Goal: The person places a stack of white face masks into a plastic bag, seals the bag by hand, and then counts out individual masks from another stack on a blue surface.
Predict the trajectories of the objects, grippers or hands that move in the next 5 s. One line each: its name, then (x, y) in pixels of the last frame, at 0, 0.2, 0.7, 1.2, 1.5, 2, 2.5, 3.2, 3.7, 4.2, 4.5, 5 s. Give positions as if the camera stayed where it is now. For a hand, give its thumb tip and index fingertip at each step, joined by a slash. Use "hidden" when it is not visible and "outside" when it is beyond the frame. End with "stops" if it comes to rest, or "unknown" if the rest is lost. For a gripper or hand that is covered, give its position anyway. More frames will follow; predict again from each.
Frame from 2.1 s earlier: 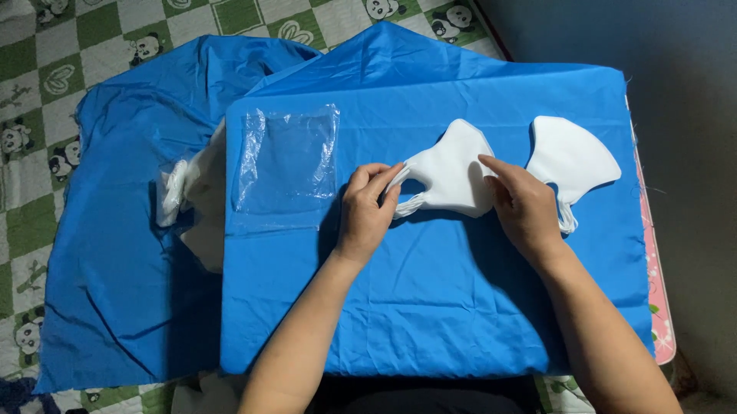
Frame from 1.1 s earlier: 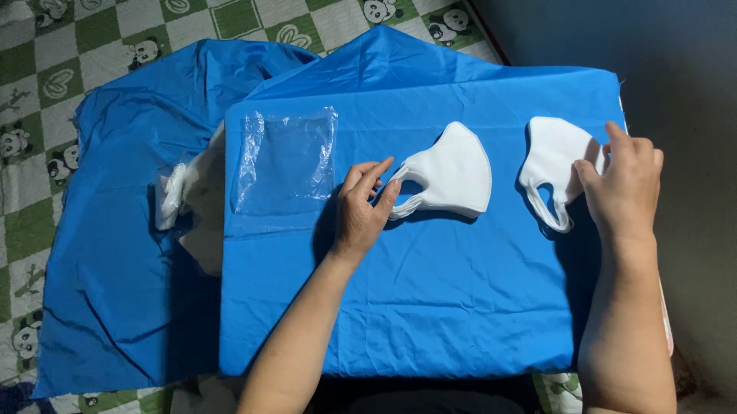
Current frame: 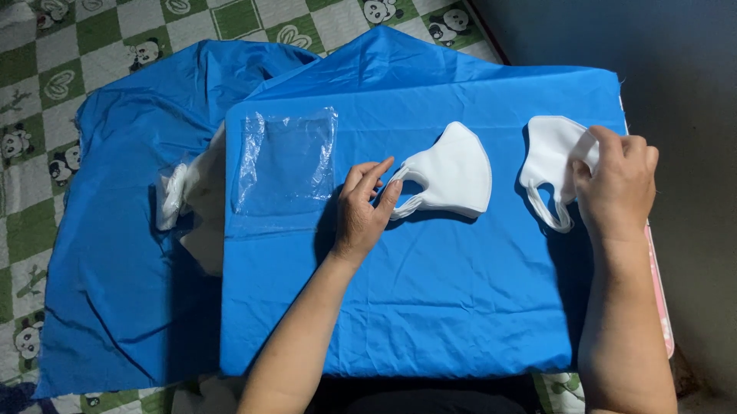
white face mask: (560, 151) (559, 151) (562, 149) (506, 185) (461, 160) (452, 169) (450, 172) (456, 171) (456, 171) hidden hidden hidden
white face mask: hidden hidden hidden (564, 151) (564, 151) (564, 151) (564, 151) (564, 151) (559, 156) (460, 175) (457, 161) (453, 169)
left hand: (397, 184)/(392, 160) (398, 185)/(392, 160) (398, 185)/(392, 160) (422, 232)/(414, 159) (392, 180)/(382, 148) (399, 185)/(394, 160) (396, 185)/(398, 163) (399, 184)/(394, 161) (399, 185)/(392, 160) (426, 205)/(412, 161) (392, 178)/(384, 148) (395, 180)/(397, 159)
right hand: (581, 166)/(590, 133) (581, 165)/(593, 131) (582, 164)/(604, 130) (558, 189)/(557, 168) (498, 171)/(506, 136) (489, 178)/(485, 151) (495, 177)/(485, 157) (570, 168)/(593, 166) (601, 154)/(604, 146) (504, 189)/(510, 153) (501, 170)/(512, 137) (493, 175)/(490, 152)

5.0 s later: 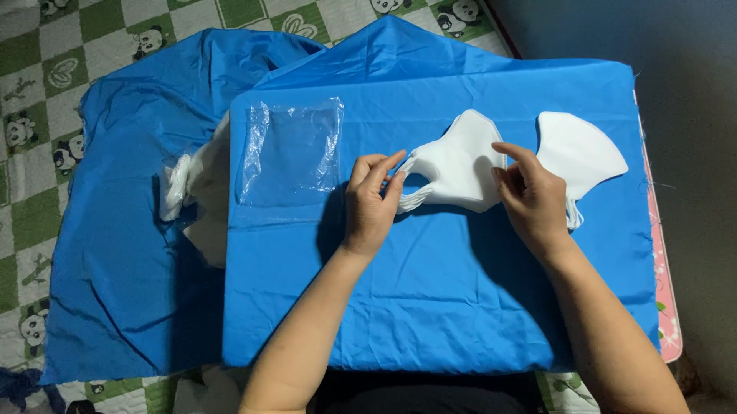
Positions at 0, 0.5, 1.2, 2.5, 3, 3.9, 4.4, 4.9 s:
white face mask: (579, 149) (579, 149) (579, 149) (548, 157) (468, 153) (457, 164) stops
left hand: (400, 174)/(402, 151) (395, 178)/(406, 154) (404, 178)/(400, 152) (408, 187)/(407, 147) (397, 173)/(390, 143) (400, 180)/(404, 155) (399, 174)/(396, 151) (400, 176)/(397, 152)
right hand: (500, 170)/(497, 146) (496, 176)/(487, 156) (589, 161)/(628, 124) (590, 165)/(611, 155) (507, 165)/(525, 145) (496, 180)/(495, 157) (576, 166)/(612, 117) (602, 156)/(600, 133)

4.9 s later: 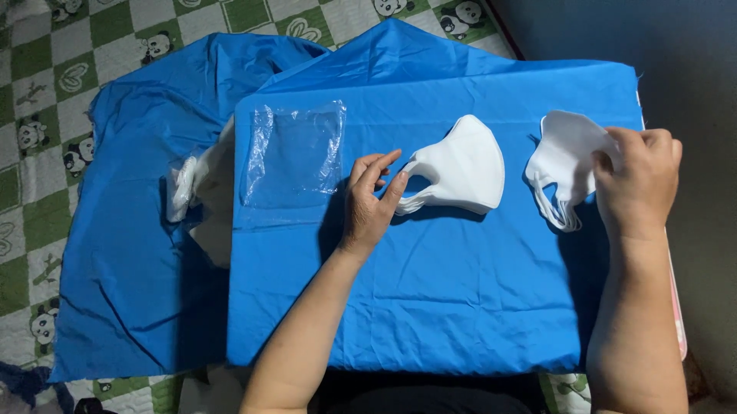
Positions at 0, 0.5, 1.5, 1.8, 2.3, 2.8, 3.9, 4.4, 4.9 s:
white face mask: (570, 149) (565, 152) (471, 156) (466, 160) (459, 164) (463, 164) (463, 164) hidden hidden
white face mask: hidden hidden (579, 153) (579, 153) (579, 153) (579, 153) (578, 164) (468, 164) (465, 158)
left hand: (403, 176)/(400, 153) (404, 178)/(401, 153) (401, 176)/(390, 143) (404, 174)/(403, 149) (403, 178)/(407, 154) (402, 175)/(398, 151) (398, 180)/(398, 149) (418, 188)/(409, 150) (401, 174)/(403, 154)
right hand: (606, 156)/(605, 133) (596, 160)/(594, 124) (510, 165)/(521, 126) (506, 167)/(508, 135) (500, 176)/(484, 159) (579, 167)/(612, 118) (616, 160)/(628, 147) (513, 174)/(516, 136) (508, 166)/(507, 141)

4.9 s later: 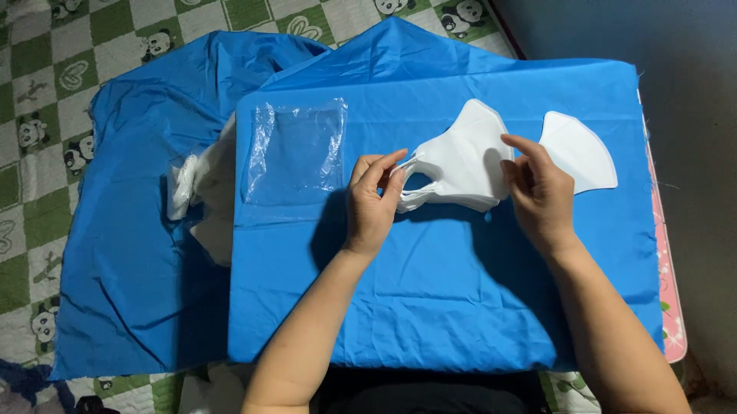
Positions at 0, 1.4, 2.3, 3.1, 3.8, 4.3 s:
white face mask: (579, 151) (579, 151) (546, 165) (470, 157) stops
left hand: (402, 172)/(404, 151) (399, 172)/(396, 148) (418, 214)/(415, 146) (402, 172)/(399, 147) (417, 179)/(401, 146) (468, 153)/(440, 133)
right hand: (509, 164)/(508, 139) (585, 166)/(615, 120) (585, 181)/(591, 165) (511, 165)/(510, 137) (487, 170)/(511, 132) (476, 178)/(508, 131)

